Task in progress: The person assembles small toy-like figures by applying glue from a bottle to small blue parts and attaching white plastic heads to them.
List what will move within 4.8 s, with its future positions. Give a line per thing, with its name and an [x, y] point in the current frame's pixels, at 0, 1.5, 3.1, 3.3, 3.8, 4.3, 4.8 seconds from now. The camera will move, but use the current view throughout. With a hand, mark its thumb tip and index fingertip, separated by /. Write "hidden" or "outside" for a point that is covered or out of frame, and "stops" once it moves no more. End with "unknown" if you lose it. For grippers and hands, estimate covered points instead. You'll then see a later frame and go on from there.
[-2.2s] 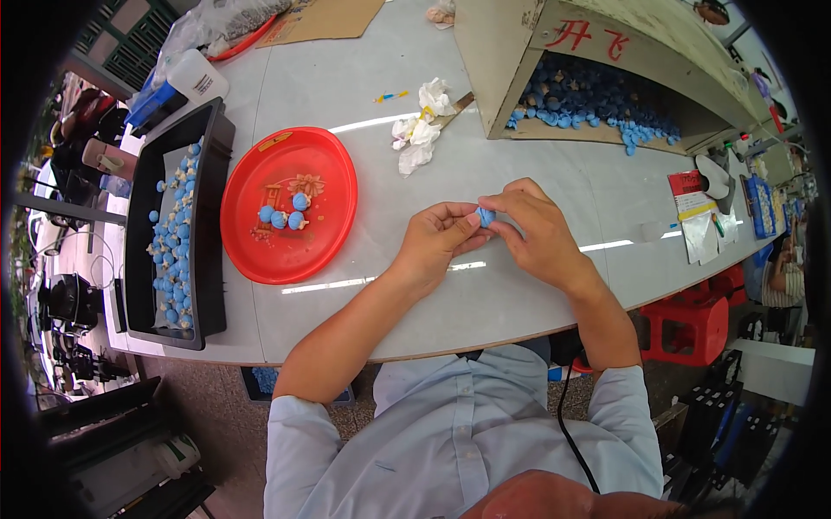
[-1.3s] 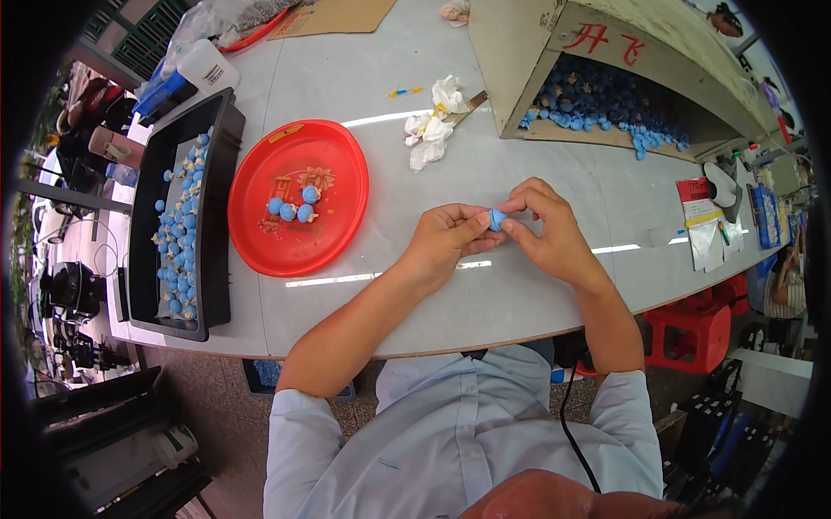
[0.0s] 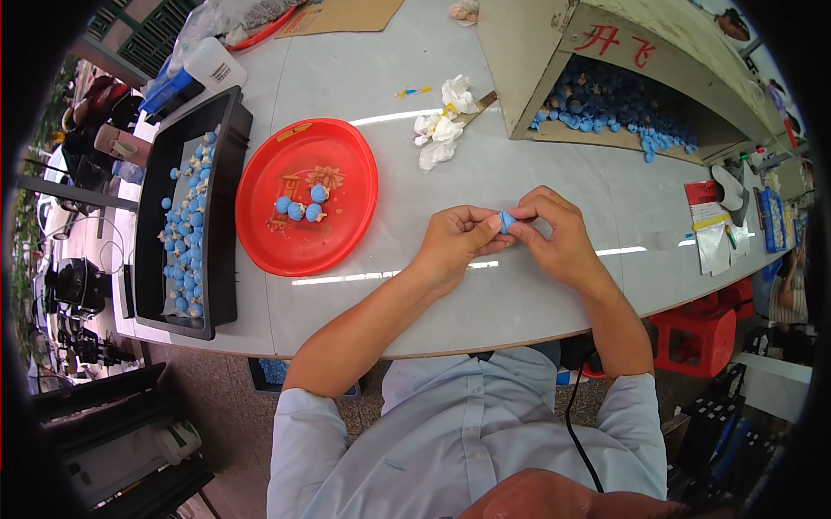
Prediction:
small blue and white toy figure: [506, 222] [492, 223] [492, 200] [488, 199] [486, 208] stops
left hand: [499, 216]/[503, 219] [485, 208]/[486, 218] [487, 201]/[483, 188] [482, 197]/[481, 187] [482, 209]/[483, 204] stops
right hand: [518, 225]/[519, 215] [493, 198]/[503, 223] [505, 202]/[497, 199] [501, 203]/[494, 196] [496, 212]/[489, 205] stops

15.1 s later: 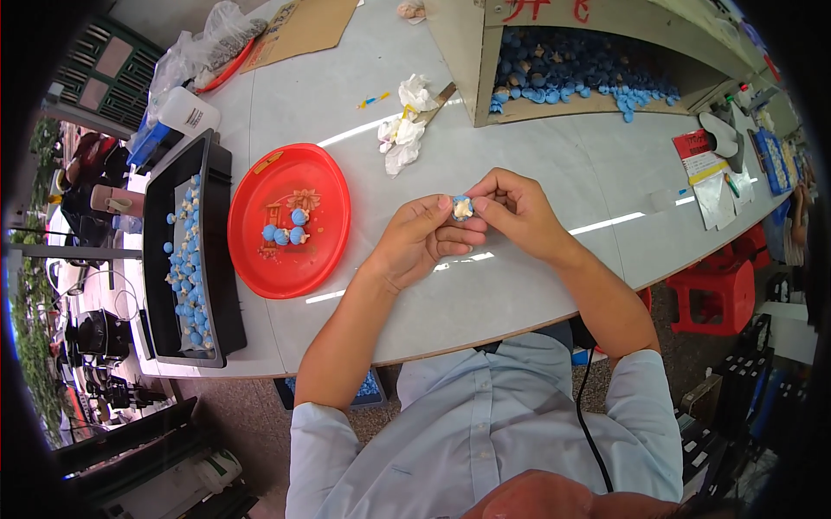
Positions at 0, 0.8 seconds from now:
left hand: [443, 195]/[468, 210] [459, 207]/[466, 215]

